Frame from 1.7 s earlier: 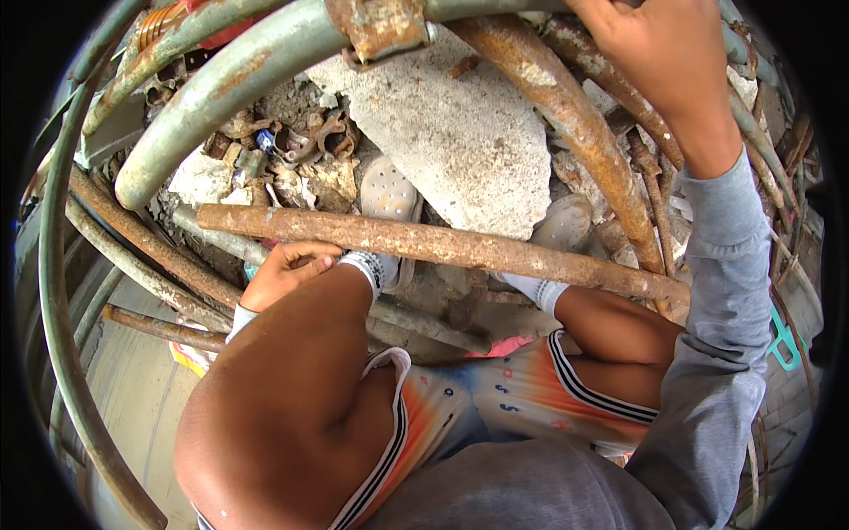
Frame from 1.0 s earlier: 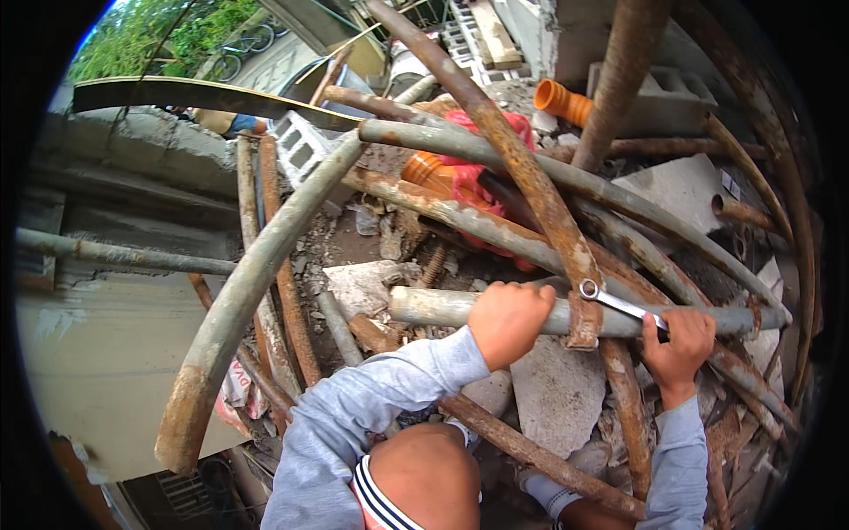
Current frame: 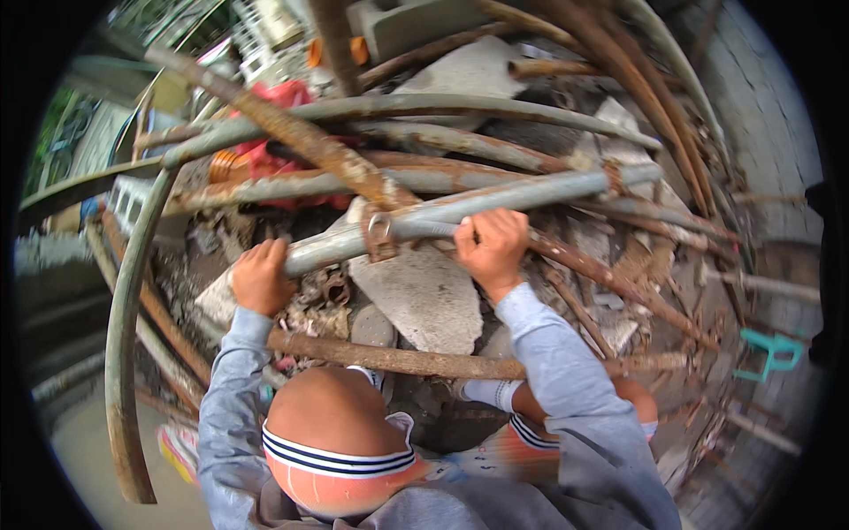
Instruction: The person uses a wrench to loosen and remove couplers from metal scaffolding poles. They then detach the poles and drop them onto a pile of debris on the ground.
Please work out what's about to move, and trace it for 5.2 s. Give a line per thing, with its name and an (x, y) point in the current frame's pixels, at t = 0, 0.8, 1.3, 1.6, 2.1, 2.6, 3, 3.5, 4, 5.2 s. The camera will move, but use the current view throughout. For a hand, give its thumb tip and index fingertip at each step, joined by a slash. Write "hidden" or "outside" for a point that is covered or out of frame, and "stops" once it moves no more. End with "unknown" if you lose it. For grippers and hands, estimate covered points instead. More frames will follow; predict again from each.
silver combination wrench: (435, 229) (456, 168) (498, 257) (454, 267) (441, 257) (468, 244) (483, 220) (456, 211) (443, 179) (362, 111)
short gray galvanized scaffolding pole: (448, 212) (463, 198) (478, 246) (478, 248) (469, 246) (467, 252) (488, 233) (469, 228) (474, 227) (456, 237)
rusty scaffolding coupler: (379, 236) (333, 228) (413, 240) (418, 244) (423, 243) (429, 254) (443, 234) (405, 230) (414, 233) (416, 245)
rusty scaffolding coupler: (613, 179) (603, 180) (618, 266) (618, 271) (615, 266) (619, 253) (631, 239) (620, 231) (620, 219) (613, 222)
left hand: (280, 277)/(278, 250) (252, 261)/(241, 240) (308, 259)/(312, 238) (349, 263)/(354, 236) (368, 249)/(371, 238) (379, 264)/(384, 248) (384, 242)/(390, 226) (361, 246)/(370, 218) (366, 254)/(370, 228) (295, 269)/(296, 251)
right hand: (464, 221)/(474, 235) (505, 205)/(504, 178) (519, 279)/(534, 270) (464, 308)/(464, 279) (459, 296)/(454, 274) (489, 255)/(496, 250) (512, 220)/(525, 236) (494, 197)/(503, 215) (469, 143)/(481, 148) (352, 109)/(387, 95)

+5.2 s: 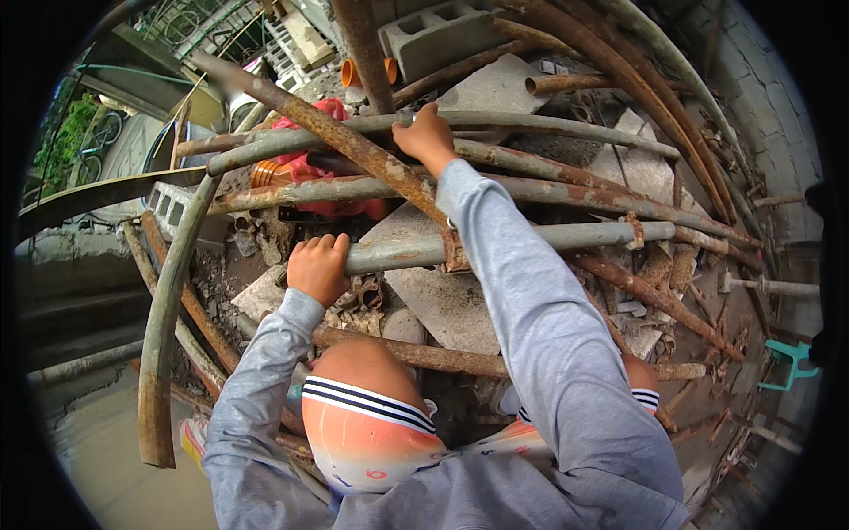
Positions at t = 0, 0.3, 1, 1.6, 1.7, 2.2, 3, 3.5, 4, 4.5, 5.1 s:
silver combination wrench: (407, 125) (411, 146) (424, 218) (429, 253) (434, 259) (489, 259) (531, 227) (504, 162) (423, 244) (498, 268) (495, 261)
short gray galvanized scaffolding pole: (491, 242) (509, 238) (518, 237) (514, 241) (516, 239) (502, 253) (515, 252) (521, 242) stops
rusty scaffolding coupler: (454, 249) (458, 245) (467, 235) (469, 239) (469, 238) (472, 252) (477, 245) (487, 243) (474, 244) stops
rusty scaffolding coupler: (634, 231) (640, 238) (641, 249) (639, 251) (638, 249) (625, 282) (632, 274) (648, 262) (630, 268) (642, 260) (641, 258)
left hand: (340, 264)/(342, 246) (340, 260)/(341, 243) (354, 241)/(346, 225) (357, 257)/(353, 242) (353, 256)/(353, 244) (374, 245)/(376, 234) (373, 249)/(378, 240) (380, 253)/(383, 240) (372, 253)/(370, 240) (358, 253)/(357, 237) (362, 249)/(363, 238)
right hand: (398, 122)/(430, 111) (354, 140)/(385, 120) (328, 218)/(340, 219) (373, 289)/(391, 284) (388, 300)/(407, 298) (496, 311)/(512, 317) (563, 237)/(571, 243) (489, 87)/(490, 104) (362, 256)/(387, 262) (532, 286)/(532, 277) (513, 284)/(512, 278)

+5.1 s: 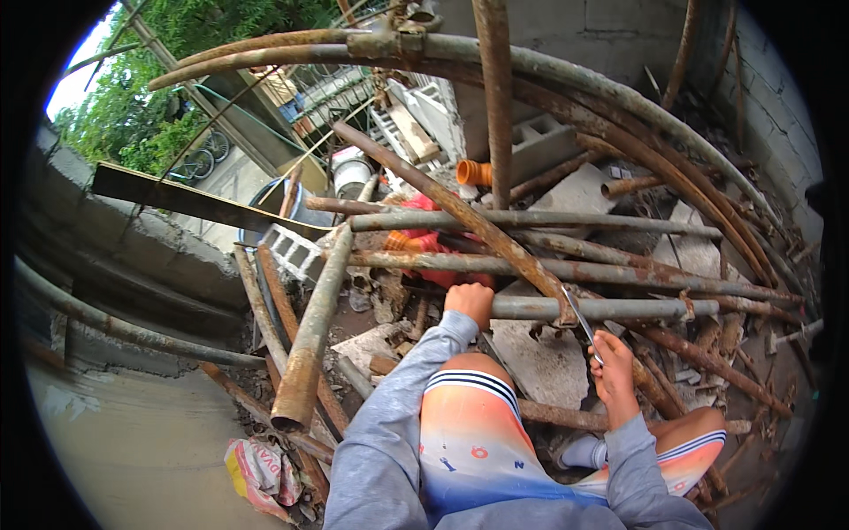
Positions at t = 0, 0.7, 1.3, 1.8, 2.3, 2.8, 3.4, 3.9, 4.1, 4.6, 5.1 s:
silver combination wrench: (582, 322) (607, 260) (547, 314) (597, 314) (610, 272) (525, 278) (560, 330) (579, 324) (598, 294) (581, 311) (555, 334)
rusty scaffolding coupler: (566, 309) (580, 305) (574, 306) (569, 307) (583, 307) (560, 307) stops
left hand: (479, 314)/(480, 305) (497, 305)/(499, 299) (488, 310)/(489, 300) (486, 309)/(488, 300) (493, 309)/(494, 301) (469, 314)/(468, 304) stops
right hand: (596, 337)/(595, 335) (617, 232)/(621, 229) (527, 344)/(541, 345) (618, 340)/(620, 338) (631, 251)/(634, 248) (477, 276)/(489, 254) (532, 366)/(546, 359) (590, 352)/(588, 344) (626, 293)/(630, 286) (473, 223)/(495, 223) (526, 372)/(535, 367)

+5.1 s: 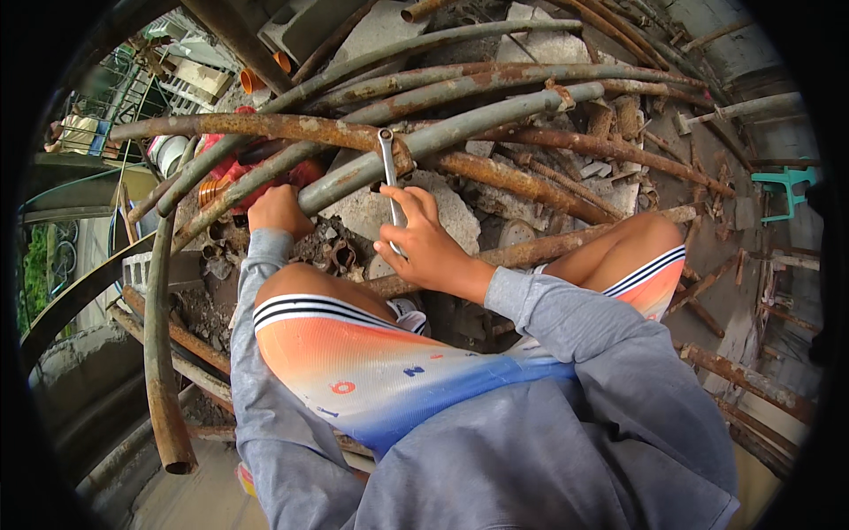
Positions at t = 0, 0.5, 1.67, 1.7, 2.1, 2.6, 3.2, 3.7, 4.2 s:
silver combination wrench: (393, 188) (345, 108) (425, 148) (414, 170) (433, 230) (445, 237) (346, 242) (428, 213) (796, 200)
short gray galvanized scaffolding pole: (438, 138) (444, 133) (441, 140) (438, 140) (445, 139) (432, 140) (424, 138) (464, 128) (449, 129)
rusty scaffolding coupler: (398, 155) (398, 152) (398, 163) (393, 160) (400, 160) (368, 194) (374, 214) (479, 257) hidden
left hand: (301, 221)/(296, 202) (310, 189)/(298, 190) (304, 226)/(301, 206) (303, 226)/(300, 206) (306, 216)/(304, 199) (300, 214)/(296, 197) (297, 217)/(287, 195) (300, 215)/(284, 187) (301, 213)/(279, 194)
right hand: (381, 249)/(389, 237) (317, 170)/(320, 140) (455, 261)/(452, 251) (453, 261)/(450, 251) (469, 188)/(468, 180) (478, 234)/(482, 220) (376, 226)/(367, 211) (467, 235)/(478, 219) (790, 220)/(791, 222)

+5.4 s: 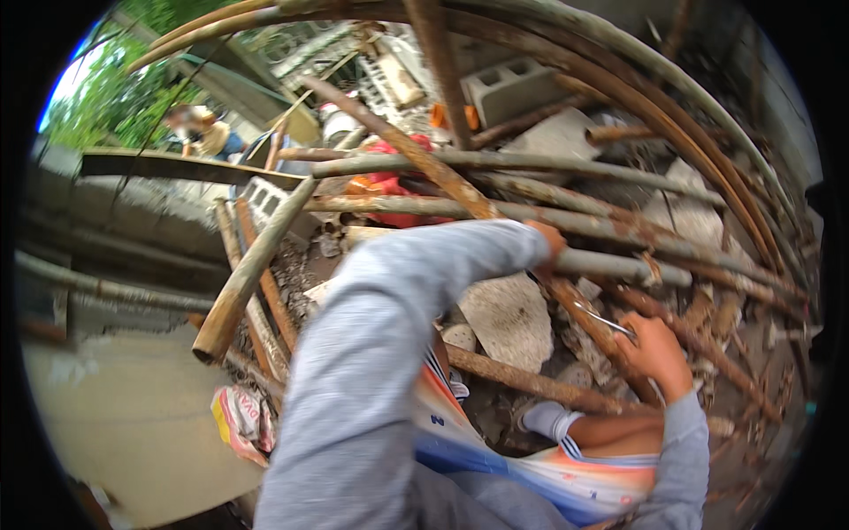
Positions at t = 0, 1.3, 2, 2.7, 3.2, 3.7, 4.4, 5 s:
silver combination wrench: (605, 321) (668, 273) (598, 285) (602, 256) (603, 236) (604, 216) (624, 257) (613, 354)
short gray galvanized scaffolding pole: (557, 258) (514, 261) (497, 264) (491, 265) (498, 267) (504, 260) (506, 277) (509, 324)
rusty scaffolding coupler: (650, 270) (598, 278) (563, 267) (572, 268) (578, 254) (583, 237) (592, 273) (577, 345)
left hand: (544, 282)/(549, 253) (531, 282)/(536, 256) (517, 279)/(511, 262) (515, 276)/(511, 258) (519, 274)/(512, 259) (528, 264)/(517, 249) (530, 291)/(522, 272) (519, 333)/(520, 315)
right hand: (616, 340)/(625, 330) (687, 299)/(681, 288) (610, 314)/(607, 290) (611, 267)/(628, 263) (614, 244)/(634, 243) (622, 205)/(638, 219) (633, 269)/(658, 266) (618, 376)/(635, 376)

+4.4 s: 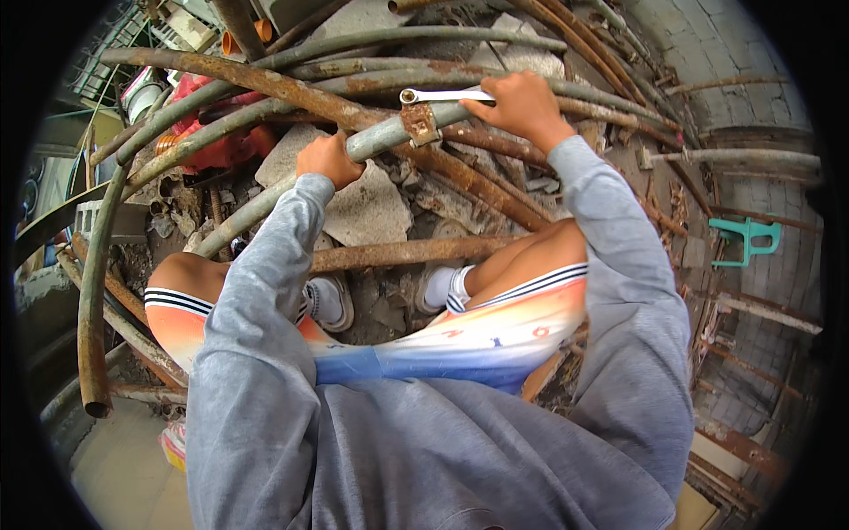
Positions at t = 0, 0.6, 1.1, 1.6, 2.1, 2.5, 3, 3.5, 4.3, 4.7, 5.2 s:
silver combination wrench: (450, 95) (471, 192) (461, 208) (454, 200) (483, 151) (468, 132) (474, 121) (474, 119) (482, 124) (486, 118) (474, 164)
short gray galvanized scaffolding pole: (325, 160) (346, 206) (350, 222) (345, 217) (355, 182) (342, 171) (346, 170) (351, 168) (351, 169) (353, 167) (347, 170)
rusty scaffolding coupler: (419, 123) (428, 199) (432, 221) (426, 210) (442, 165) (437, 141) stops
left hand: (359, 166)/(344, 151) (364, 213)/(357, 194) (367, 227)/(367, 214) (400, 228)/(401, 197) (422, 180)/(415, 153) (379, 176)/(356, 145) (369, 177)/(361, 162) stops
right hand: (463, 103)/(493, 96) (487, 213)/(507, 209) (487, 220)/(483, 207) (481, 215)/(476, 203) (516, 173)/(512, 154) (497, 144)/(489, 135) (488, 114)/(501, 107) (498, 97)/(509, 98) (501, 113)/(526, 119) (507, 120)/(533, 111) (482, 200)/(492, 204)

